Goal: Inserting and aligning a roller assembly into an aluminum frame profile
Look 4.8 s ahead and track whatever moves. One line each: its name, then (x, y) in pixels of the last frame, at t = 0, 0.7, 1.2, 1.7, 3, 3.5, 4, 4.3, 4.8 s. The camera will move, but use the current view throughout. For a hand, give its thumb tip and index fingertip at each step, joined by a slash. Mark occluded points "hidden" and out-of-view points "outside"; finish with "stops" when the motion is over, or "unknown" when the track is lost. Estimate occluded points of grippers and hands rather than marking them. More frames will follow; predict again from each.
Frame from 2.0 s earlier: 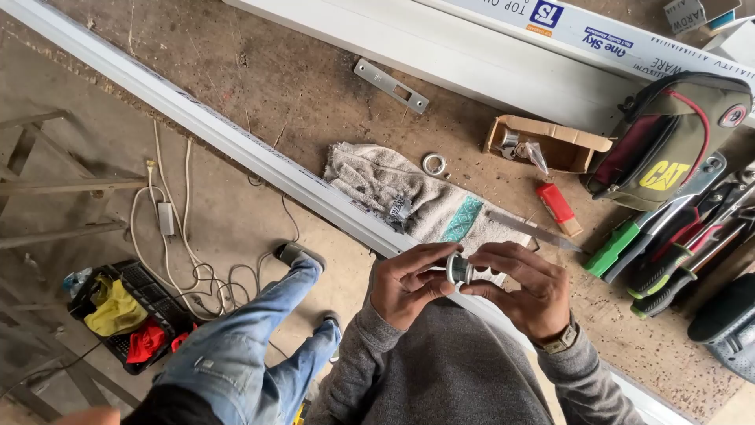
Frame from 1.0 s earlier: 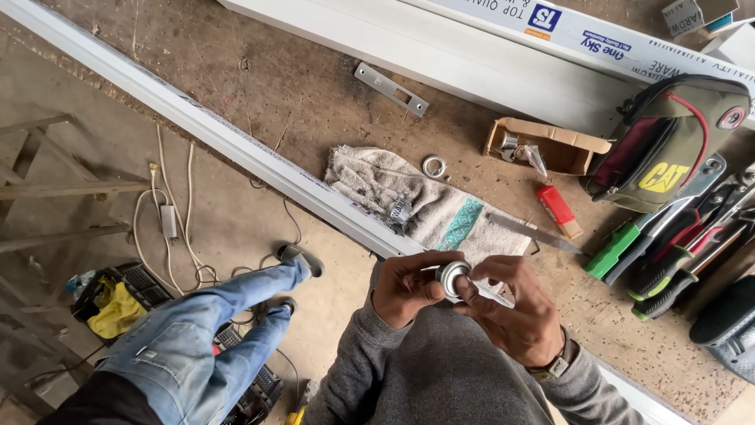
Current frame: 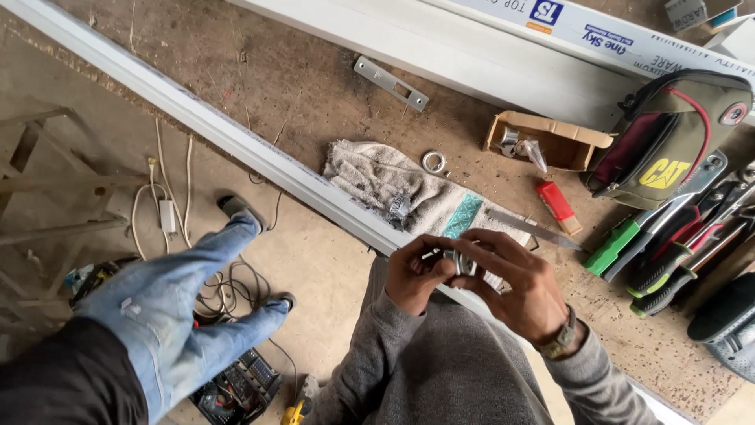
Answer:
round silver lock cylinder: (459, 264) (445, 243) (444, 246) (450, 248) (452, 253) (447, 253) (448, 252) (446, 253) (440, 254)
long aluminum frame profile with cutout: (336, 208) (354, 221) (346, 218) (349, 219) (342, 228) stops
left hand: (451, 262)/(452, 243) (424, 281)/(416, 262) (432, 275)/(428, 258) (431, 277)/(429, 264) (454, 290)/(414, 256) (457, 293)/(425, 262) (460, 291)/(443, 271) (459, 295)/(445, 275) (454, 290)/(433, 262)
right hand: (452, 282)/(453, 248) (446, 251)/(446, 236) (448, 246)/(448, 236) (458, 244)/(454, 237) (464, 244)/(455, 250) (454, 249)/(449, 238) (455, 248)/(450, 238) (453, 246)/(448, 236) (450, 265)/(443, 242)

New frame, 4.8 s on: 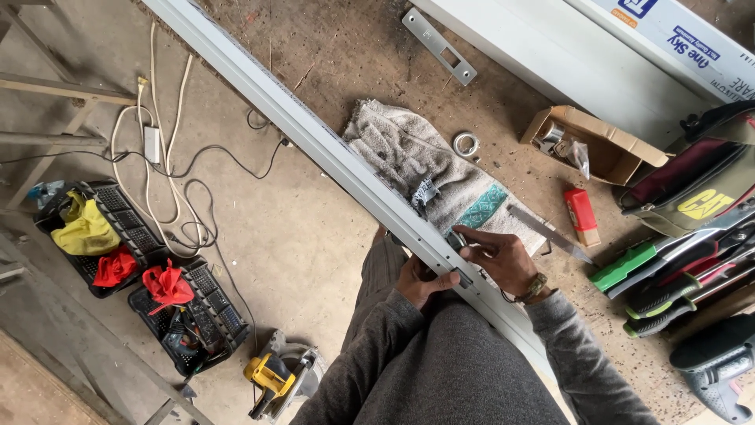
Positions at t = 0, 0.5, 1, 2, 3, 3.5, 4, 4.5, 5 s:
round silver lock cylinder: (457, 241) (452, 241) (452, 240) (454, 239) (452, 239) (455, 241) (452, 262) (451, 262) (452, 255)
left hand: (462, 279)/(442, 247) (456, 273)/(440, 243) (460, 276)/(443, 247) (456, 281)/(444, 250) (455, 280)/(441, 246) (458, 284)/(440, 248) (446, 299)/(449, 258) (446, 304)/(448, 261) (456, 305)/(451, 252)
right hand: (466, 255)/(462, 230) (460, 247)/(446, 228) (458, 241)/(443, 227) (463, 241)/(450, 229) (455, 243)/(443, 233) (460, 242)/(447, 234) (455, 272)/(450, 260) (456, 273)/(444, 254) (459, 265)/(441, 251)

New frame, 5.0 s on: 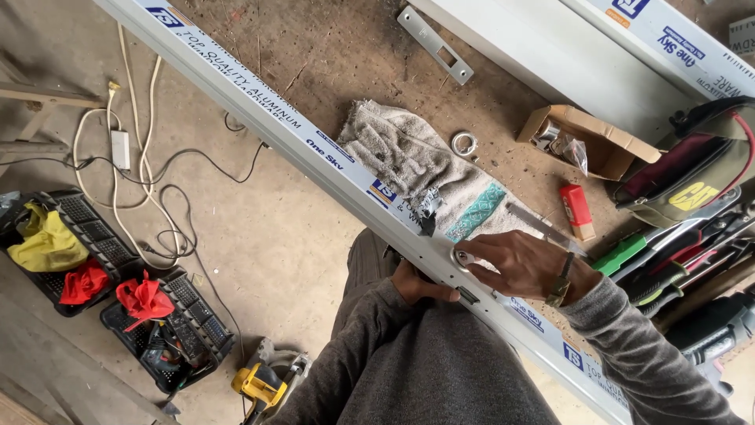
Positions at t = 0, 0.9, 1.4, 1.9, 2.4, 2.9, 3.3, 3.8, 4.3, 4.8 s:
round silver lock cylinder: (460, 257) (460, 255) (459, 249) (459, 258) (456, 287) (454, 286) (459, 288) (461, 282) (463, 281) (467, 279)
long aluminum frame profile with cutout: (368, 203) (370, 203) (369, 203) (372, 210) (362, 230) (364, 232) (368, 229) (370, 225) (371, 225) (379, 221)
left hand: (463, 307)/(452, 253) (460, 304)/(451, 259) (443, 296)/(453, 261) (474, 299)/(439, 252) (479, 329)/(440, 278) (481, 329)/(448, 283) (476, 328)/(445, 281) (471, 323)/(448, 285) (467, 324)/(430, 273) (469, 319)/(435, 268)
right hand: (468, 267)/(449, 253) (465, 262)/(453, 248) (466, 251)/(451, 238) (468, 262)/(454, 252) (462, 288)/(451, 278) (463, 292)/(445, 278) (464, 287)/(446, 278) (471, 284)/(451, 272) (475, 287)/(458, 275) (472, 280)/(457, 271)

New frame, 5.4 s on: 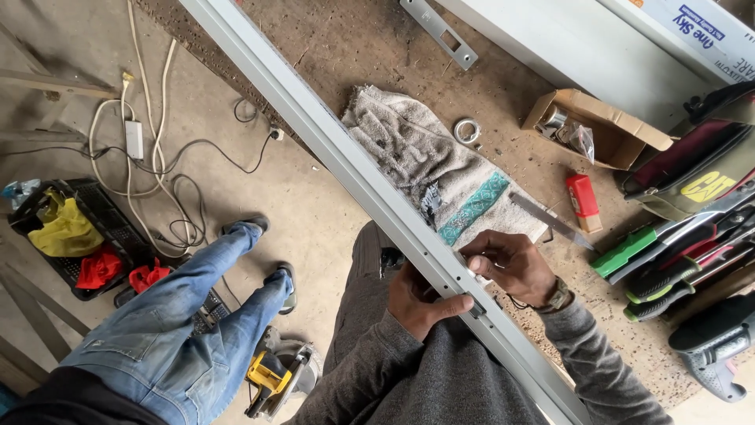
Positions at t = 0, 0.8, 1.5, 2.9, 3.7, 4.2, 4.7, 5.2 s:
right hand: (474, 260)/(464, 261) (469, 264)/(467, 266) (473, 260)/(466, 259) (477, 258)/(463, 255) (473, 255)/(469, 258) (476, 263)/(463, 249) (474, 253)/(479, 264) (467, 258)/(474, 263)

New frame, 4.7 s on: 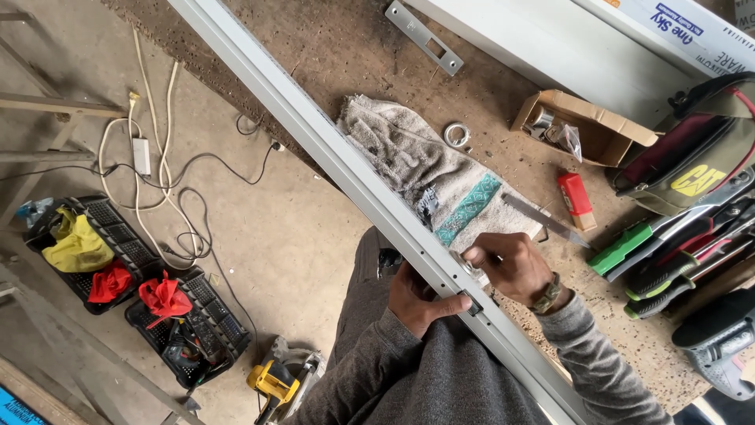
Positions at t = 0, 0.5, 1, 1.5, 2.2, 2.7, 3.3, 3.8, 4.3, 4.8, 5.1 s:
round silver lock cylinder: (466, 263) (463, 262) (452, 255) hidden hidden hidden hidden hidden hidden hidden hidden
long aluminum frame profile with cutout: (377, 203) (376, 203) (378, 203) (391, 184) (384, 197) (371, 201) (360, 232) stops
metal roller/lock mechanism: hidden hidden hidden (457, 238) (441, 243) (434, 263) (413, 283) stops
left hand: (472, 303)/(441, 252) (471, 305)/(444, 254) (453, 293)/(442, 251) (439, 263)/(422, 231) (434, 252)/(426, 242) (413, 278)/(405, 268) (405, 298)/(402, 287) (407, 300)/(388, 292) (406, 301)/(388, 297) (396, 304)/(387, 297) (405, 296)/(402, 283)
right hand: (467, 254)/(473, 265) (460, 260)/(467, 265) (480, 316)/(459, 291) (474, 278)/(486, 240) (453, 272)/(454, 229) (439, 303)/(435, 245) (425, 309)/(420, 255) (423, 308)/(416, 257) (422, 305)/(418, 267) (424, 304)/(421, 261) (423, 306)/(427, 256)

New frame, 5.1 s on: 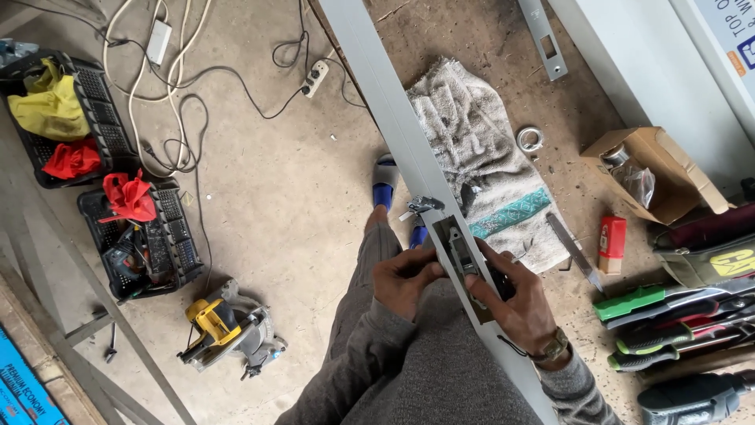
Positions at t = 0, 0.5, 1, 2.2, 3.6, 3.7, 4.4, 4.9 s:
left hand: (444, 267)/(442, 253) (475, 260)/(459, 229) (472, 253)/(443, 221) (452, 268)/(441, 256) (450, 272)/(436, 247) (448, 269)/(436, 247) (444, 266)/(438, 253) (452, 268)/(449, 260)
right hand: (466, 280)/(477, 236) (472, 275)/(473, 238) (478, 277)/(478, 242) (471, 278)/(474, 250) (470, 282)/(467, 255) (467, 280)/(463, 252) (467, 280)/(477, 242) (473, 277)/(479, 244)

